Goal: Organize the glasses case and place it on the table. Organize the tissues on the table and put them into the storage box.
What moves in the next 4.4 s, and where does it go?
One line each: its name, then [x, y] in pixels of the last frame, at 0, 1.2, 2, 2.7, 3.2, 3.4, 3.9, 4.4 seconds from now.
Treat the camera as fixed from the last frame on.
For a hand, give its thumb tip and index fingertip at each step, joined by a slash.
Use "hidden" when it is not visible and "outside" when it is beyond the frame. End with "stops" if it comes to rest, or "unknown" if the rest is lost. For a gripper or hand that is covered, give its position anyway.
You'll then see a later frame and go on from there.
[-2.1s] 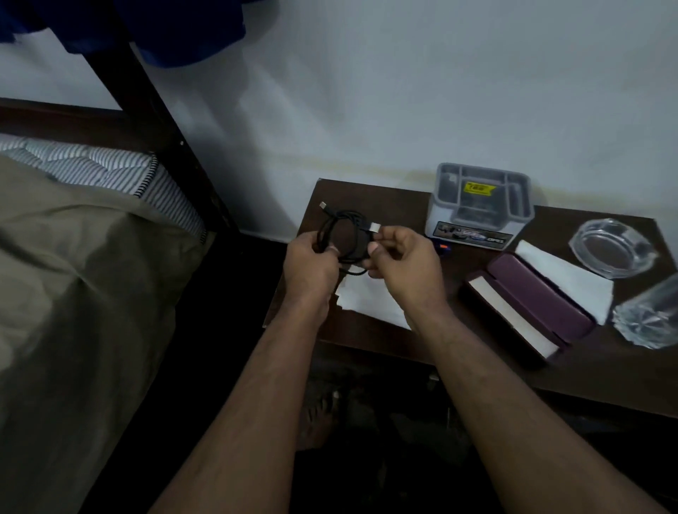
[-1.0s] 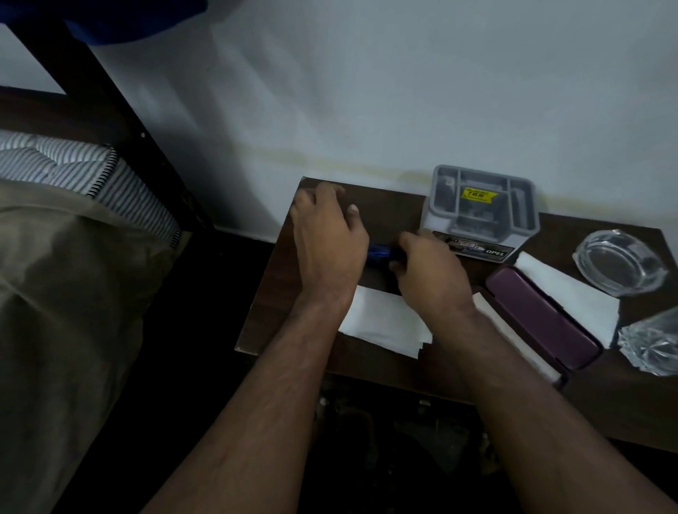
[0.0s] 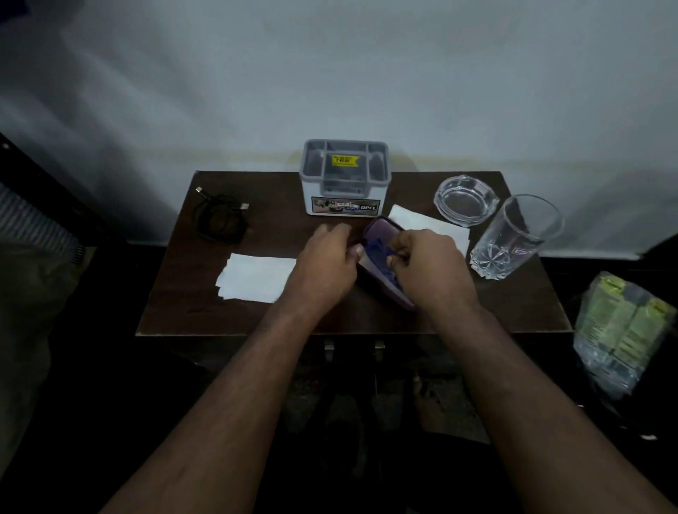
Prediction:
blue eyeglasses: [383, 263] [381, 282] hidden hidden hidden hidden hidden hidden
purple glasses case: [388, 265] [387, 274] [377, 268] [366, 265] [366, 268] [366, 268] [389, 277] [389, 277]
stack of white tissues: [430, 227] [430, 227] [430, 227] [430, 227] [430, 227] [430, 227] [404, 224] [401, 226]
left hand: [359, 248]/[351, 236] [360, 284]/[350, 263] [337, 262]/[342, 256] [363, 256]/[343, 263] [362, 261]/[338, 269] [363, 266]/[343, 269] [372, 229]/[368, 239] [367, 217]/[366, 224]
right hand: [393, 258]/[391, 247] [388, 251]/[410, 249] [368, 283]/[381, 259] [367, 289]/[374, 251] [368, 292]/[370, 251] [369, 292]/[371, 253] [405, 235]/[406, 218] [411, 237]/[411, 227]

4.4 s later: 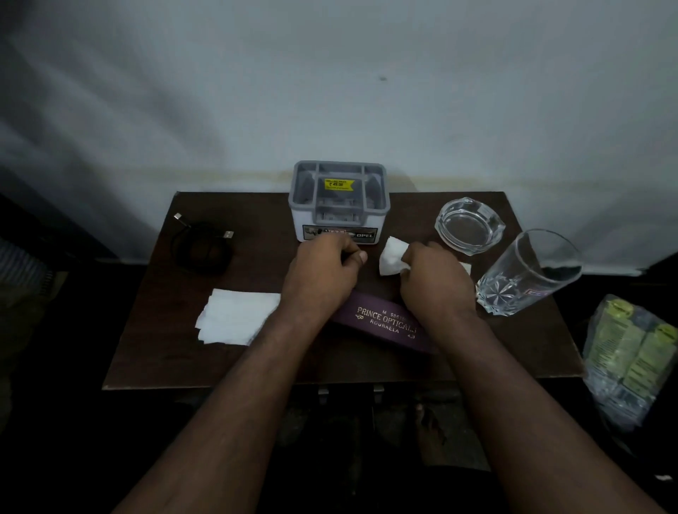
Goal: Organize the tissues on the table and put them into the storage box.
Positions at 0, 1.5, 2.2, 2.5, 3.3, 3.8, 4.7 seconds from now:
stack of white tissues: [400, 256] [248, 275] [244, 253] [245, 261] [261, 244] [258, 243] [207, 230]
left hand: [364, 250]/[363, 257] [241, 231]/[242, 228] [269, 243]/[262, 214] [270, 247]/[269, 217] [283, 243]/[287, 223] [282, 250]/[288, 221] [251, 218]/[261, 232]
right hand: [412, 269]/[411, 256] [311, 228]/[290, 235] [272, 232]/[290, 216] [271, 235]/[285, 221] [287, 233]/[288, 216] [279, 227]/[275, 223] [257, 255]/[239, 235]

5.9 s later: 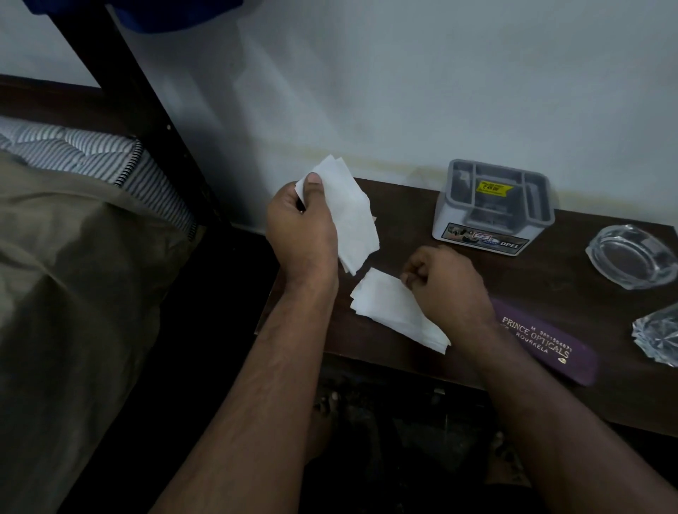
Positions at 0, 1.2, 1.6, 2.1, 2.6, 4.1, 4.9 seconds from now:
stack of white tissues: [344, 212] [349, 215] [348, 215] [334, 205] [375, 208] [393, 245] [378, 243]
folded white tissue: [396, 307] [396, 307] [389, 309] [402, 299] [443, 270] [392, 242] [392, 233]
left hand: [306, 175]/[324, 196] [313, 179]/[327, 207] [310, 177]/[326, 203] [297, 171]/[317, 198] [339, 169]/[360, 192] [380, 245]/[401, 248] [353, 235]/[371, 236]
right hand: [408, 275]/[406, 277] [380, 271]/[380, 267] [377, 275]/[373, 272] [392, 259]/[392, 259] [461, 210]/[462, 213] [381, 237]/[384, 202] [398, 237]/[397, 189]

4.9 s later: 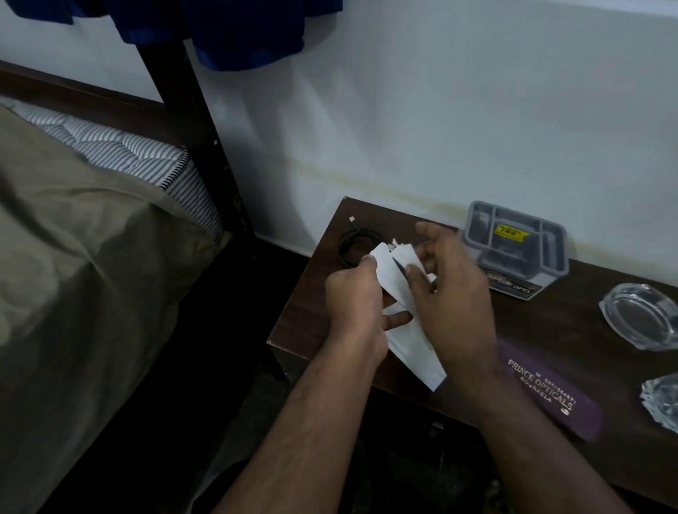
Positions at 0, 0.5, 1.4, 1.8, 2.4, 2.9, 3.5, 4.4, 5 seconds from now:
stack of white tissues: [394, 271] [387, 263] [368, 266] [383, 289] [372, 255] [433, 252] [565, 194] [530, 204] [518, 207]
folded white tissue: [417, 354] [417, 354] [411, 350] [436, 256] hidden hidden hidden hidden hidden
left hand: [372, 261]/[388, 264] [369, 257]/[389, 262] [340, 228]/[356, 253] [352, 246]/[362, 261] [343, 223]/[372, 262] [438, 223]/[440, 216] [436, 185]/[488, 187] [457, 186]/[493, 181] [435, 186]/[480, 183]
right hand: [414, 269]/[418, 224] [387, 278]/[394, 227] [401, 321]/[414, 319] [442, 262]/[448, 238] [370, 291]/[371, 254] [420, 267]/[430, 235] [527, 196]/[550, 182] [506, 200]/[485, 201] [485, 210]/[489, 201]

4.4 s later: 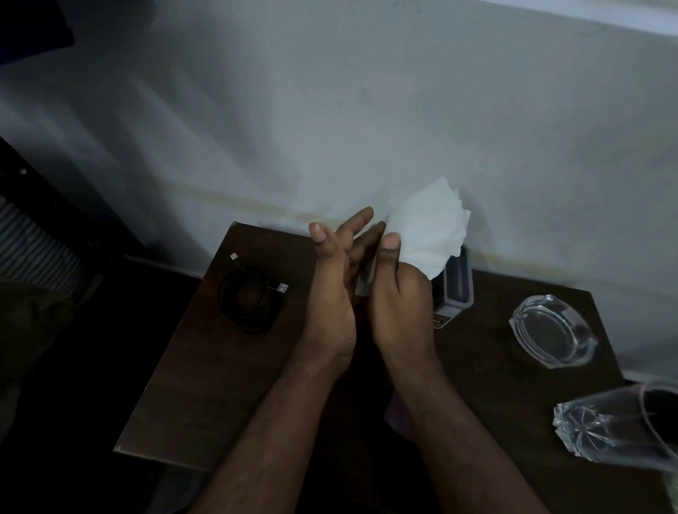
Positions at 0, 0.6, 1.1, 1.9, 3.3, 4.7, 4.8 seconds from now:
stack of white tissues: [426, 231] [415, 233] [422, 216] [396, 235] [390, 238] [376, 238] [384, 234]
left hand: [322, 231]/[381, 208] [301, 229]/[367, 211] [292, 232]/[363, 217] [330, 236]/[374, 227] [312, 229]/[365, 211] [296, 236]/[360, 221] [296, 232]/[361, 220]
right hand: [396, 233]/[382, 226] [379, 241]/[386, 226] [391, 241]/[400, 239] [371, 249]/[374, 253] [368, 241]/[384, 232] [395, 242]/[399, 221] [392, 250]/[399, 221]

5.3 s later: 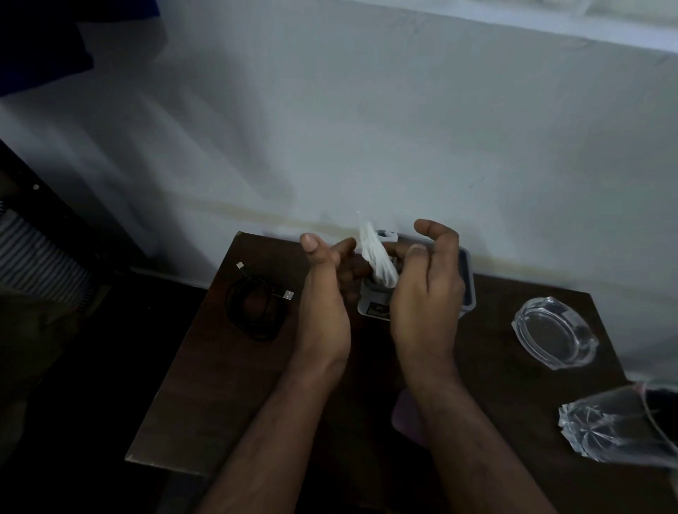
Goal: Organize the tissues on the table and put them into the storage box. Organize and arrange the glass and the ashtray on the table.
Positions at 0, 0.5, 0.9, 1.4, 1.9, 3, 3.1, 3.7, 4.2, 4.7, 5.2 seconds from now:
stack of white tissues: [376, 253] [378, 237] [393, 235] [411, 247] [397, 243] [374, 254] stops
clear drinking glass: [625, 425] [625, 425] [625, 425] [625, 425] [625, 425] [625, 425] [625, 425] [625, 425] [631, 409] [623, 316] [587, 313]
left hand: [310, 241]/[377, 234] [312, 240]/[372, 236] [307, 240]/[387, 245] [328, 240]/[355, 224] [320, 239]/[347, 216] [286, 308]/[353, 289] [309, 340]/[366, 316] [552, 473]/[533, 424] [610, 473]/[613, 387] [597, 416]/[567, 312] [583, 407]/[526, 296]
right hand: [422, 244]/[417, 225] [363, 240]/[389, 220] [395, 241]/[404, 214] [405, 250]/[437, 217] [388, 255]/[418, 214] [383, 346]/[437, 273] [396, 381]/[451, 308] [665, 497]/outside [610, 418]/outside [591, 328]/outside [560, 316]/[660, 277]

